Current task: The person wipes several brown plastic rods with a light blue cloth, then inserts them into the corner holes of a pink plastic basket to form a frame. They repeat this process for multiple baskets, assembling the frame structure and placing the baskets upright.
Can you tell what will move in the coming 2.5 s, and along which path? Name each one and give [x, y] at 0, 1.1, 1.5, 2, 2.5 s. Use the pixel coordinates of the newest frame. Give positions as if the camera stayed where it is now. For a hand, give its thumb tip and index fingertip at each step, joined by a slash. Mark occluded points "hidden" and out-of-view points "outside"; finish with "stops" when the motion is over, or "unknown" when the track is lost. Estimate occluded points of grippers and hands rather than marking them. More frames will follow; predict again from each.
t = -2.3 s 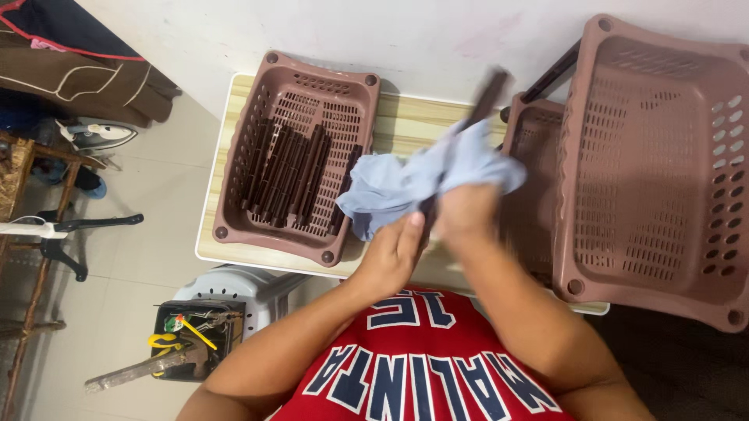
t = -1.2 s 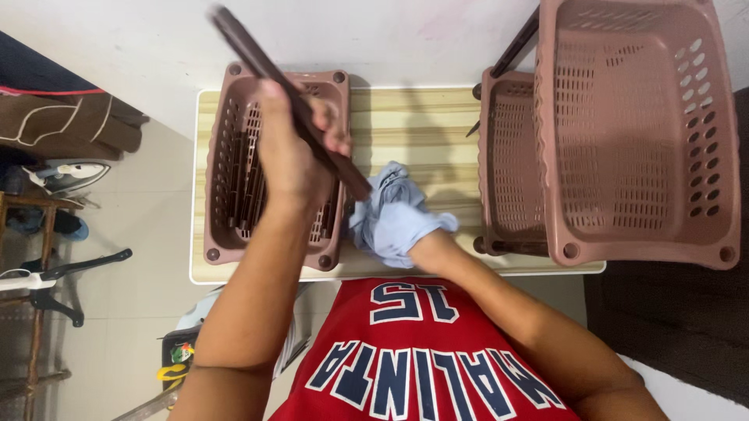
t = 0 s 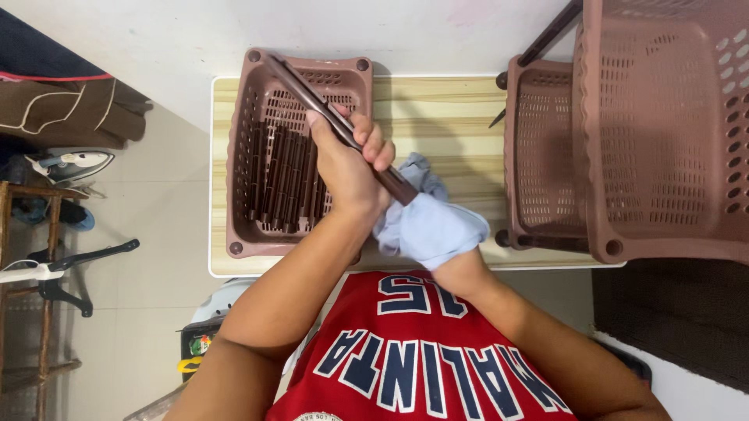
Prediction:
light blue cloth: [427, 219] [471, 182] [461, 184] [474, 199] [473, 184]
brown plastic rod: [342, 129] [382, 166] [393, 182] [388, 182] [399, 192]
left hand: [309, 113]/[347, 117] [379, 188]/[383, 171] [402, 199]/[417, 180] [402, 204]/[412, 175] [405, 214]/[410, 181]
right hand: [411, 220]/[406, 206] [446, 186]/[452, 151] [410, 175]/[409, 138] [431, 187]/[424, 154] [417, 171]/[426, 133]

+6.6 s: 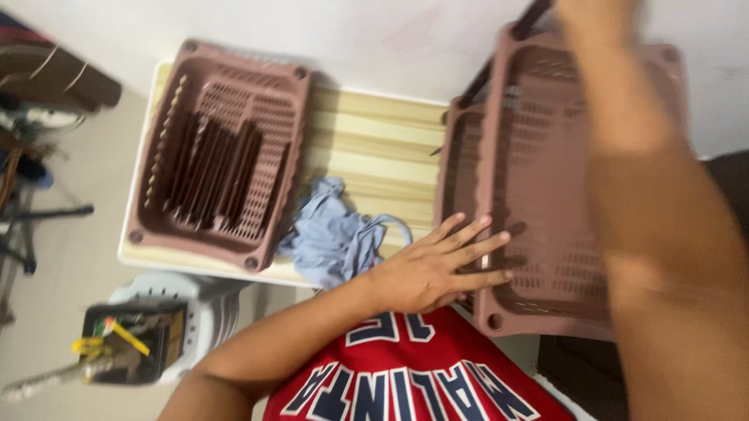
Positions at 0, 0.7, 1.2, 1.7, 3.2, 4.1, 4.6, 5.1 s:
light blue cloth: [334, 237] [334, 237] [329, 264] [323, 259] [340, 204] [350, 199] [322, 239] [294, 265]
brown plastic rod: [532, 16] [379, 115] stops
brown plastic rod: [276, 187] [276, 187] [278, 202] [253, 192] [333, 238] [345, 216] [347, 214] [272, 196]
left hand: [463, 303]/[506, 280] [253, 232]/[253, 224] [269, 234]/[257, 206] [252, 229]/[254, 215] [318, 280]/[302, 276] [318, 272]/[314, 266] [288, 198]/[290, 190] [203, 117]/[233, 143]
right hand: [552, 25]/[553, 21] [397, 357]/[397, 335] [314, 246]/[323, 241] [329, 226]/[333, 221] [373, 168]/[358, 160] [362, 167]/[343, 168] [332, 207]/[317, 204] [291, 270]/[283, 236]

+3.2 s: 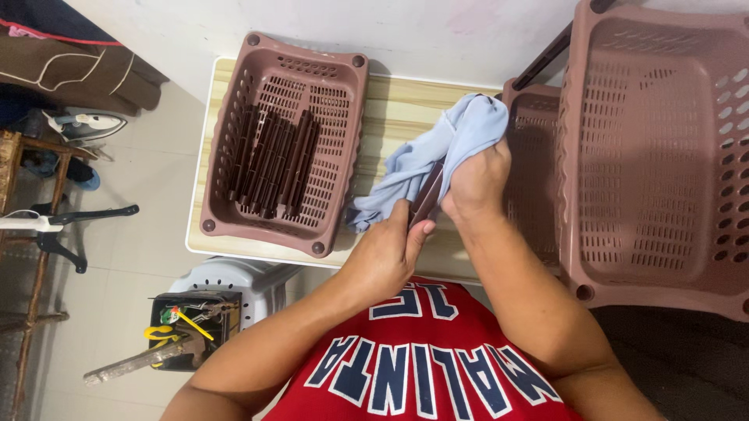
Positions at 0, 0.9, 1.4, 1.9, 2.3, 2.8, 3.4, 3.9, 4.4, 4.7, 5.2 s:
light blue cloth: [433, 158] [449, 148] [414, 195] [390, 219] [407, 249] [405, 218] [412, 232] [426, 211] [426, 217] [396, 221] [398, 222]
brown plastic rod: [431, 189] [445, 166] [439, 168] [374, 149] [357, 146] [365, 141] [323, 144] [339, 153] [338, 143] [332, 145] [352, 168]
left hand: [430, 224]/[407, 225] [430, 216]/[417, 216] [411, 139]/[396, 140] [336, 60]/[355, 89] [281, 60]/[327, 86] [256, 77]/[299, 92] [212, 117]/[290, 124] [262, 96]/[310, 147] [242, 83]/[292, 130] [268, 98]/[314, 146] [327, 160]/[355, 178]
right hand: [482, 110]/[463, 106] [480, 106]/[455, 111] [434, 156]/[418, 155] [399, 218]/[387, 188] [418, 228]/[392, 229] [422, 202]/[434, 181] [437, 197]/[409, 192] [456, 181]/[446, 164] [472, 190]/[466, 162] [429, 214]/[424, 188] [417, 214]/[405, 190]

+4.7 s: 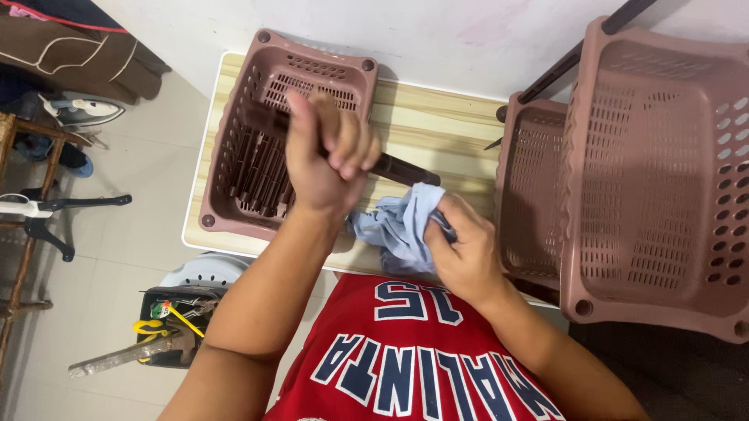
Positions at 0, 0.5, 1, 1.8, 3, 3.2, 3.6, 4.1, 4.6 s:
light blue cloth: [398, 227] [399, 227] [405, 231] [402, 237] [420, 225] [421, 239] [428, 227] [425, 233] [452, 214]
brown plastic rod: [342, 147] [360, 172] [354, 163] [363, 128] [404, 199] [406, 197] [405, 198] [410, 201] [413, 206]
left hand: [283, 96]/[324, 147] [339, 162]/[363, 181] [310, 127]/[348, 167] [309, 134]/[365, 113] [406, 169]/[421, 189] [410, 170]/[420, 190] [415, 177]/[417, 193] [420, 180]/[420, 198] [425, 188]/[420, 206]
right hand: [432, 222]/[429, 196] [420, 222]/[410, 197] [434, 222]/[429, 201] [418, 223]/[403, 192] [434, 226]/[422, 209] [441, 238]/[427, 225] [452, 209]/[440, 194] [454, 214]/[444, 205] [482, 188]/[475, 174]

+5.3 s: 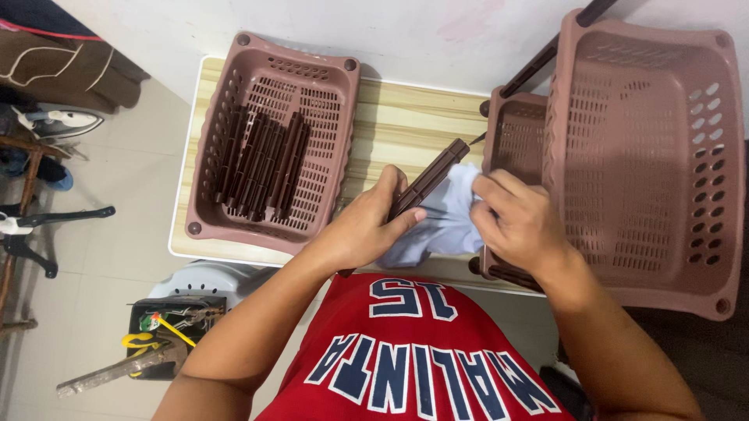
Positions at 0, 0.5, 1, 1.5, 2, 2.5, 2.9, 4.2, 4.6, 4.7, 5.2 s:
light blue cloth: [442, 219] [427, 233] [436, 218] [417, 226] [420, 218] [420, 202] stops
brown plastic rod: [407, 203] [406, 198] [411, 197] [414, 199] [391, 167] [402, 185] [477, 186] hidden hidden hidden outside
left hand: [422, 214]/[398, 193] [413, 214]/[399, 187] [420, 223]/[411, 179] [423, 224]/[417, 173] [401, 173]/[397, 142] [411, 171]/[411, 163] [454, 170]/[466, 185] [551, 184]/[537, 153] stops
right hand: [479, 199]/[471, 185] [453, 213]/[445, 197] [469, 198]/[471, 170] [445, 209]/[442, 179] [442, 197]/[452, 159] [418, 236]/[415, 202] [480, 210]/[503, 175] unknown

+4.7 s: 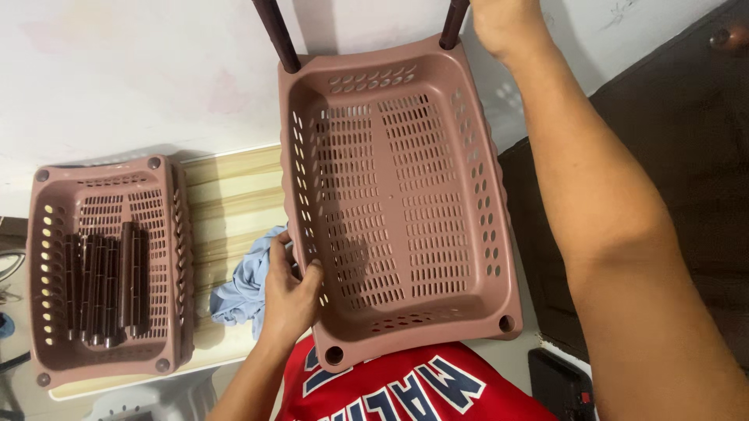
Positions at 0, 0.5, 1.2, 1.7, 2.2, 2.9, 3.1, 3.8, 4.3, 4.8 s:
light blue cloth: [243, 285] [243, 285] [243, 285] [243, 285] [243, 285] [270, 302] [291, 290] [222, 315] [134, 406] [157, 366]
brown plastic rod: hidden [459, 20] outside outside hidden hidden hidden hidden hidden hidden
brown plastic rod: hidden hidden hidden hidden [160, 276] [160, 276] [185, 289] [114, 302] [94, 314] [120, 308]
left hand: [314, 262]/[300, 231] [312, 260]/[300, 232] [314, 260]/[299, 234] [301, 263]/[289, 242] [177, 315]/[163, 309] [155, 322]/[151, 313] [169, 328]/[155, 315] [113, 348]/[101, 345] [86, 374]/[83, 366] [107, 396]/[92, 365]

